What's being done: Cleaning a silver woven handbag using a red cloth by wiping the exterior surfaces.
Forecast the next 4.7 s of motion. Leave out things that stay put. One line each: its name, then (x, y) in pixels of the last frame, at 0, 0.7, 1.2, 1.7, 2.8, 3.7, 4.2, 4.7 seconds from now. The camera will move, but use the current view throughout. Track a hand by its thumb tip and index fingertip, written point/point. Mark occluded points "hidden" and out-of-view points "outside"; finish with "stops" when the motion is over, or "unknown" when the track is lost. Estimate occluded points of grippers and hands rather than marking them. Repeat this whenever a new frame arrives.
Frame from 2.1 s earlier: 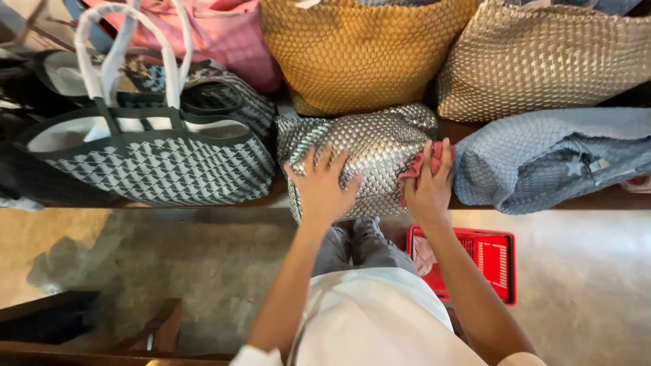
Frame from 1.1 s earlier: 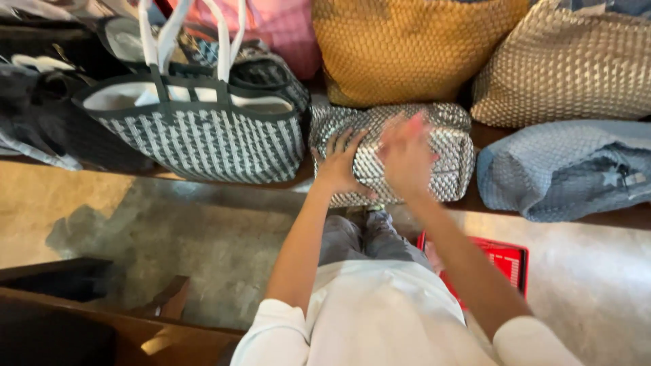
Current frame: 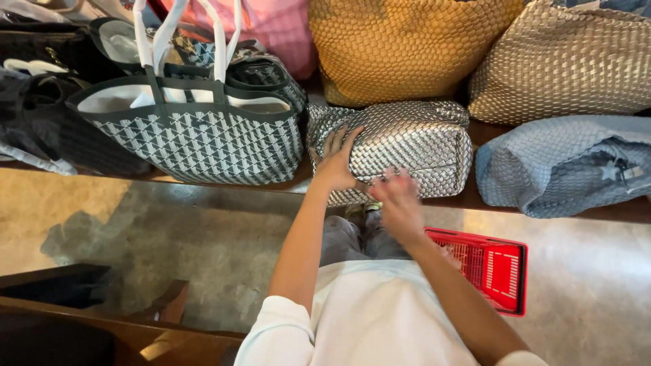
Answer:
silver woven handbag: (392, 150) (396, 149) (390, 152) (384, 155) (387, 159) (465, 131) (485, 104) (481, 116)
red cloth: (390, 183) (378, 161) (414, 153) (432, 162) (447, 168) (438, 223) (471, 139) (424, 167)
left hand: (371, 191)/(360, 126) (369, 186)/(362, 126) (375, 192)/(362, 126) (383, 201)/(351, 153) (368, 207)/(327, 182) (452, 191)/(426, 134) (426, 182)/(411, 139) (408, 165)/(410, 132)
right hand: (387, 191)/(374, 175) (373, 180)/(358, 164) (399, 168)/(398, 150) (434, 166)/(424, 145) (458, 166)/(447, 151) (506, 192)/(509, 173) (462, 163)/(468, 130) (417, 195)/(420, 157)

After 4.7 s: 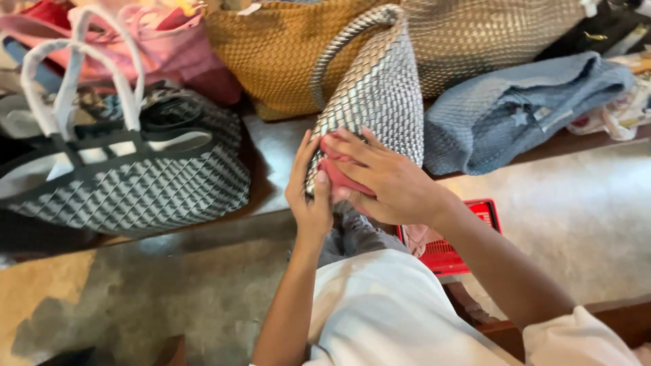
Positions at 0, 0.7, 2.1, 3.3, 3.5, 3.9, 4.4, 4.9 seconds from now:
silver woven handbag: (374, 107) (364, 111) (341, 124) (309, 134) (313, 137) (345, 152) (351, 149) (347, 157)
red cloth: (341, 168) (334, 160) (351, 96) (385, 181) (403, 177) (426, 156) (294, 183) (351, 132)
left hand: (324, 171)/(319, 139) (300, 161)/(297, 128) (280, 183)/(293, 152) (233, 190)/(250, 175) (243, 197)/(254, 185) (287, 212)/(287, 210) (318, 203)/(293, 193) (320, 202)/(293, 200)
right hand: (343, 196)/(333, 159) (359, 168)/(318, 161) (368, 111)/(343, 104) (379, 172)/(374, 178) (395, 165)/(398, 168) (409, 173)/(421, 158) (317, 200)/(290, 184) (360, 148)/(347, 140)

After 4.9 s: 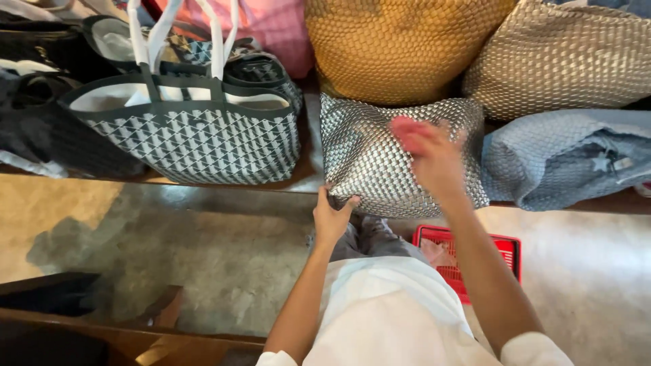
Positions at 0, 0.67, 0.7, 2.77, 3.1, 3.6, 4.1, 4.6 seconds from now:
silver woven handbag: (400, 158) (394, 150) (394, 148) (409, 144) stops
red cloth: (411, 134) (465, 127) (464, 120) (373, 156) (455, 141) (349, 194) (459, 177) (387, 186)
left hand: (362, 193)/(333, 185) (346, 147)/(330, 159) (346, 144)/(330, 158) (394, 137)/(396, 118) (396, 135)/(399, 117) (393, 136)/(394, 118) stops
right hand: (414, 153)/(404, 141) (449, 149)/(459, 129) (449, 143)/(458, 122) (381, 185)/(378, 162) (465, 150)/(455, 130) (320, 206)/(318, 206) (464, 199)/(457, 186) (408, 207)/(393, 197)

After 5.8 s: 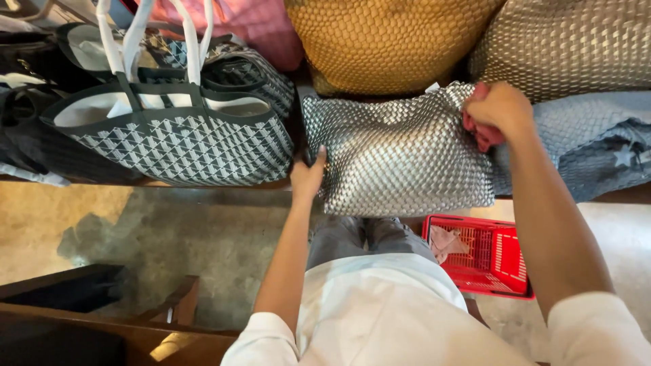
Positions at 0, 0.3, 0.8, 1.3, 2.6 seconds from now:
silver woven handbag: (399, 153) (404, 162) (398, 131) (392, 136) (388, 129)
red cloth: (480, 120) (504, 142) (514, 162) (487, 178) (363, 123)
left hand: (327, 152)/(304, 151) (330, 161)/(312, 154) (312, 158)/(300, 138) (315, 165)/(298, 155) (274, 167)/(272, 163)
right hand: (472, 106)/(486, 108) (487, 116)/(499, 125) (510, 137)/(518, 121) (486, 160)/(513, 135) (355, 123)/(351, 104)

